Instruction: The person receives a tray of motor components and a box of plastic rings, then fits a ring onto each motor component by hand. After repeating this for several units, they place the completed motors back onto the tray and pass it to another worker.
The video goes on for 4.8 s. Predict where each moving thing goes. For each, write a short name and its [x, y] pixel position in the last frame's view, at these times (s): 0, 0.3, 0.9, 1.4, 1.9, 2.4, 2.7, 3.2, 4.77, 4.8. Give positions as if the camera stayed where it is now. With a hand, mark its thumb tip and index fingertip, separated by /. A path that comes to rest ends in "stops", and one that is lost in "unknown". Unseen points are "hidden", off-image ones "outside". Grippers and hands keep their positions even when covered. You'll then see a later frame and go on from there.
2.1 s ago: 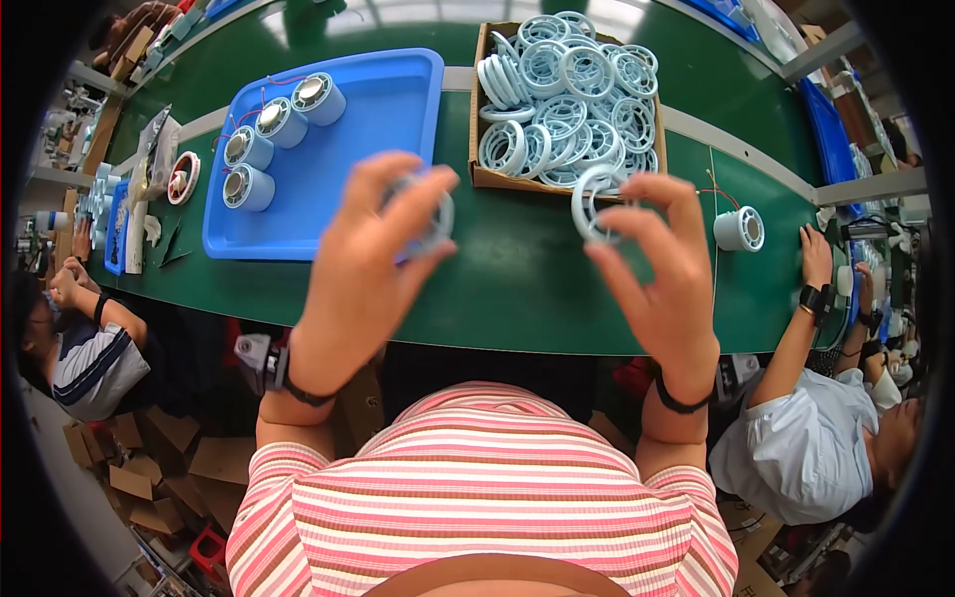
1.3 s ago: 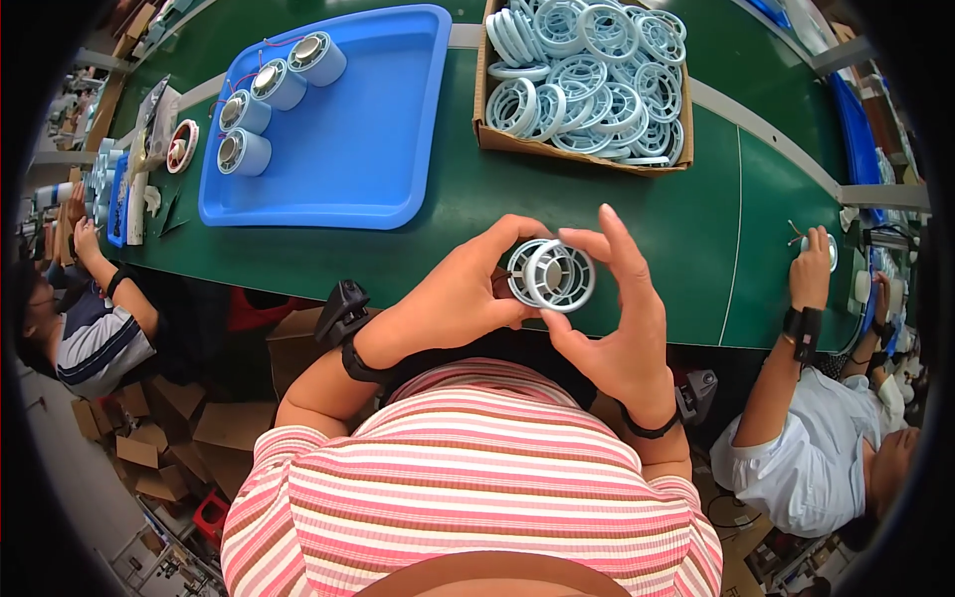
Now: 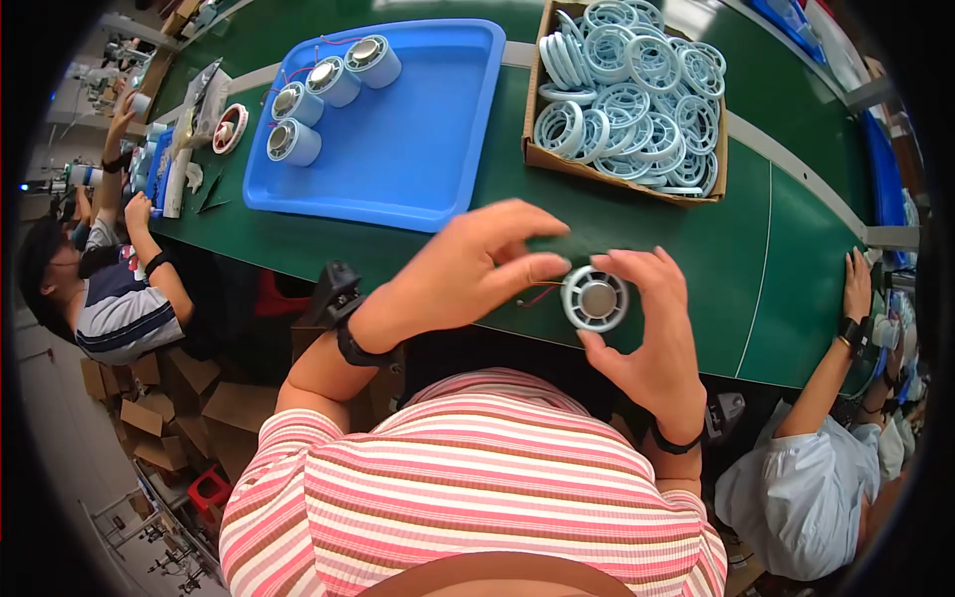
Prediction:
light blue wired motor housing: [594, 298] [745, 251] [780, 247] [780, 247] [780, 247] [780, 247] [780, 247] [780, 247] hidden hidden
light blue spoked plastic ring: [595, 298] [760, 252] [792, 247] [792, 247] [792, 247] [792, 247] [792, 247] hidden hidden hidden
light blue wired motor housing: [373, 61] [376, 64] [513, 249] [553, 280] [575, 282] [584, 289] [584, 287] [587, 290] [760, 268] [770, 265]
light blue spoked plastic ring: hidden hidden hidden [632, 288] [612, 297] [588, 290] [588, 290] [590, 291] [776, 268] [784, 265]
left hand: [548, 268]/[556, 233] [372, 76]/[381, 38] [495, 263]/[536, 192] [547, 321]/[558, 248] [569, 321]/[590, 252] [582, 322]/[600, 253] [581, 322]/[599, 253] unknown
right hand: [600, 327]/[615, 260] [738, 267]/[769, 223] [694, 133]/[676, 111] [631, 292]/[627, 252] [582, 321]/[620, 259] [560, 322]/[590, 257] [558, 317]/[595, 252] [562, 324]/[592, 258] [736, 278]/[766, 248] [747, 273]/[776, 245]

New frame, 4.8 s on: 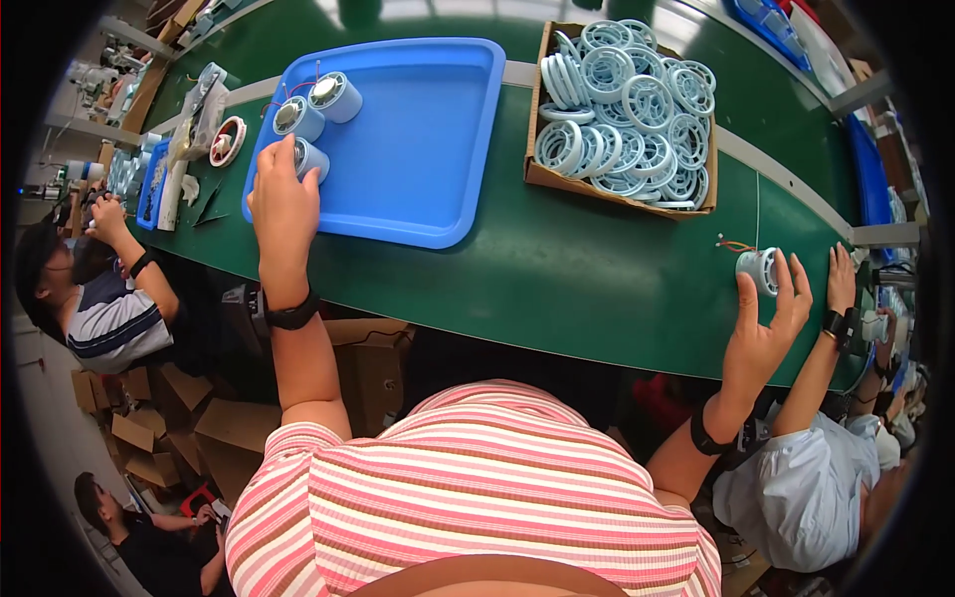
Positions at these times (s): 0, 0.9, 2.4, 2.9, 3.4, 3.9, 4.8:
light blue wired motor housing: [306, 160] [547, 295] [585, 304] [585, 307] [593, 304] [770, 266] hidden
light blue spoked plastic ring: hidden [645, 160] [587, 306] [593, 307] [599, 304] [782, 260] hidden
light blue wired motor housing: [334, 97] [334, 97] [334, 97] [334, 97] [334, 97] [343, 97] [578, 298]
left hand: [321, 166]/[296, 135] [544, 330]/[555, 266] [576, 341]/[600, 277] [586, 309]/[603, 276] [560, 277]/[561, 228] [379, 62]/[387, 57] [588, 325]/[585, 259]
right hand: [737, 280]/[763, 252] [644, 205]/[648, 180] [584, 339]/[605, 267] [588, 340]/[606, 275] [596, 324]/[599, 276] [755, 277]/[762, 257] [610, 138]/[588, 126]

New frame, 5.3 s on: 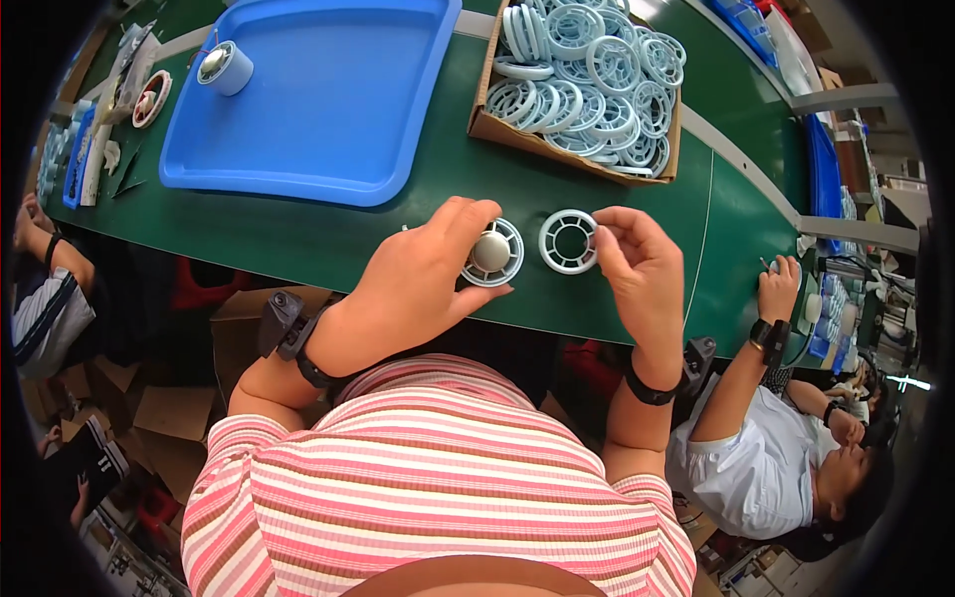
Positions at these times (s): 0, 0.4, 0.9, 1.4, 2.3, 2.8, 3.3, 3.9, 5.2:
light blue wired motor housing: [489, 252] [489, 249] [509, 252] [533, 256] [540, 254] [722, 236] [737, 245] [737, 245] hidden
light blue spoked plastic ring: [570, 242] [577, 247] [583, 260] [537, 256] [546, 255] [734, 236] [749, 244] hidden hidden
light blue wired motor housing: [224, 67] [224, 67] [224, 67] [224, 67] [224, 67] [235, 64] [493, 247] [482, 247] [536, 267]
light blue spoked plastic ring: hidden hidden hidden hidden hidden hidden [606, 60] [562, 249] [538, 267]
left hand: [497, 286]/[497, 210] [495, 287]/[497, 210] [506, 287]/[516, 215] [518, 286]/[542, 217] [489, 205]/[496, 155] [242, 87]/[239, 34] [494, 276]/[512, 206] [468, 285]/[491, 201] [517, 274]/[539, 232]
right hand: [597, 231]/[593, 214] [574, 276]/[576, 235] [565, 292]/[593, 233] [521, 288]/[555, 219] [533, 287]/[559, 223] [705, 220]/[734, 200] [601, 80]/[616, 69] [550, 281]/[568, 247] [515, 298]/[558, 233]

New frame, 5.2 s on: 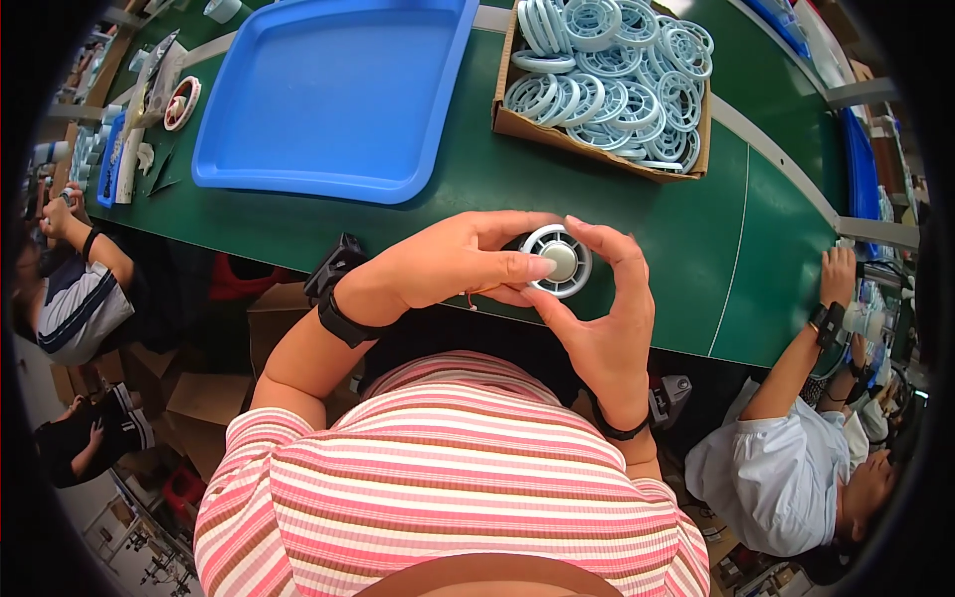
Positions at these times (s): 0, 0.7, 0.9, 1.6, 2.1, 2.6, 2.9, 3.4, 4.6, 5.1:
light blue wired motor housing: [554, 261] [578, 248] [713, 234] [790, 244] [790, 244] hidden hidden hidden hidden hidden
light blue spoked plastic ring: [557, 261] [584, 249] [727, 235] [802, 244] hidden hidden hidden hidden hidden hidden
light blue wired motor housing: [222, 7] [222, 7] [222, 7] [222, 7] [222, 7] [222, 7] [222, 7] outside [270, 1] [438, 187]
left hand: [536, 268]/[563, 225] [528, 256]/[529, 195] [481, 210]/[481, 147] [418, 160]/[398, 126] [429, 161]/[407, 130] [389, 158]/[375, 134] [281, 40]/[280, 22] outside [308, 4]/outside [463, 237]/[476, 135]
right hand: [537, 292]/[578, 226] [563, 270]/[585, 220] [673, 246]/[718, 215] [588, 243]/[605, 217] [589, 240]/[598, 223] [596, 240]/[606, 223] [596, 240]/[604, 220] [598, 243]/[608, 225] [602, 246]/[609, 229] [610, 255]/[609, 242]

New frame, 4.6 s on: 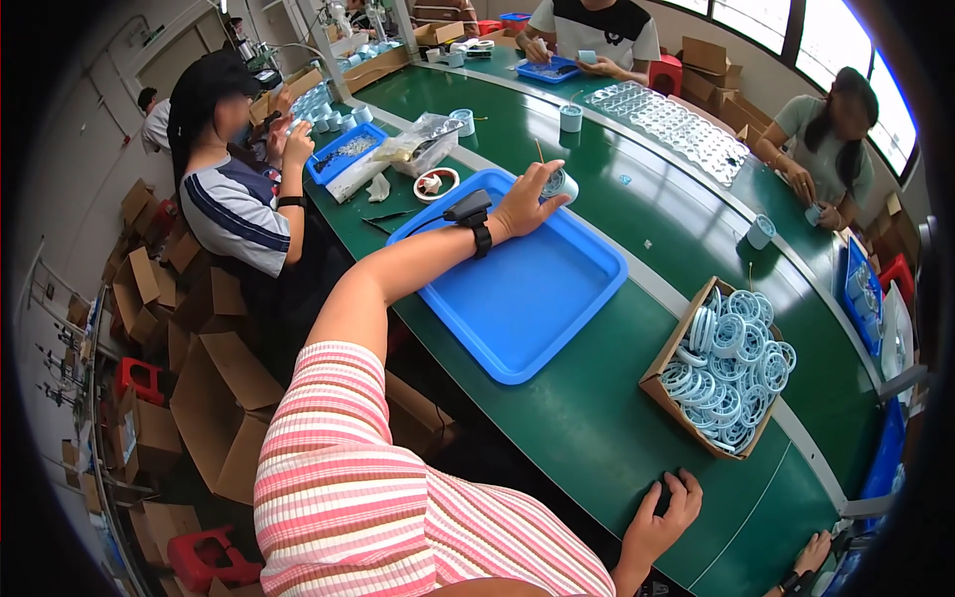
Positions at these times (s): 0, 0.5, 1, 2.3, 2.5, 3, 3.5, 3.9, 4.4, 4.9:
light blue wired motor housing: [557, 187] [612, 415] [646, 448] [634, 449] [636, 448] [639, 447] [639, 451] [638, 450] [634, 426] [634, 426]
left hand: [567, 200]/[560, 160] [587, 444]/[634, 388] [594, 469]/[628, 421] [612, 424]/[625, 415] [614, 431]/[638, 416] [611, 433]/[634, 420] [615, 432]/[635, 415] [614, 437]/[638, 419] [585, 433]/[619, 414] [568, 222]/[571, 212]
right hand: [655, 490]/[666, 480] [659, 497]/[663, 488] [612, 485]/[640, 461] [602, 457]/[650, 423] [607, 455]/[666, 421] [612, 449]/[670, 421] [609, 464]/[672, 432] [614, 468]/[669, 433] [626, 477]/[670, 444] [643, 503]/[667, 482]

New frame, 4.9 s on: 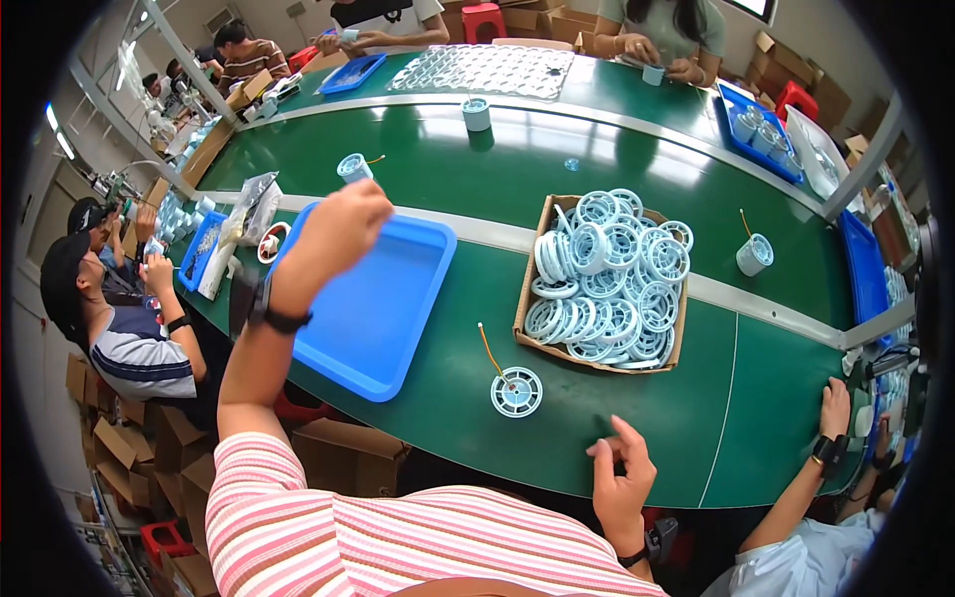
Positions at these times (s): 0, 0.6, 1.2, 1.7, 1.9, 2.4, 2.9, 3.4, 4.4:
light blue wired motor housing: [354, 169] [490, 136] [555, 122] hidden hidden hidden [452, 210] [457, 336] [466, 363]
light blue wired motor housing: [476, 113] [476, 113] [476, 113] [626, 107] [634, 109] [647, 111] [512, 200] [485, 311] [489, 315]
left hand: [383, 220]/[383, 209] [494, 151]/[475, 116] [568, 136]/[550, 108] [615, 135]/[599, 106] [609, 123]/[597, 96] [614, 124]/[610, 94] [492, 239]/[495, 181] [492, 347]/[470, 292] [492, 432]/[486, 430]
right hand: [598, 447]/[610, 419] [608, 443]/[606, 433] [604, 451]/[604, 442] [601, 448]/[603, 438] [593, 444]/[597, 432] [588, 443]/[592, 432] [605, 446]/[606, 435] [608, 443]/[608, 433] [598, 437]/[598, 427]

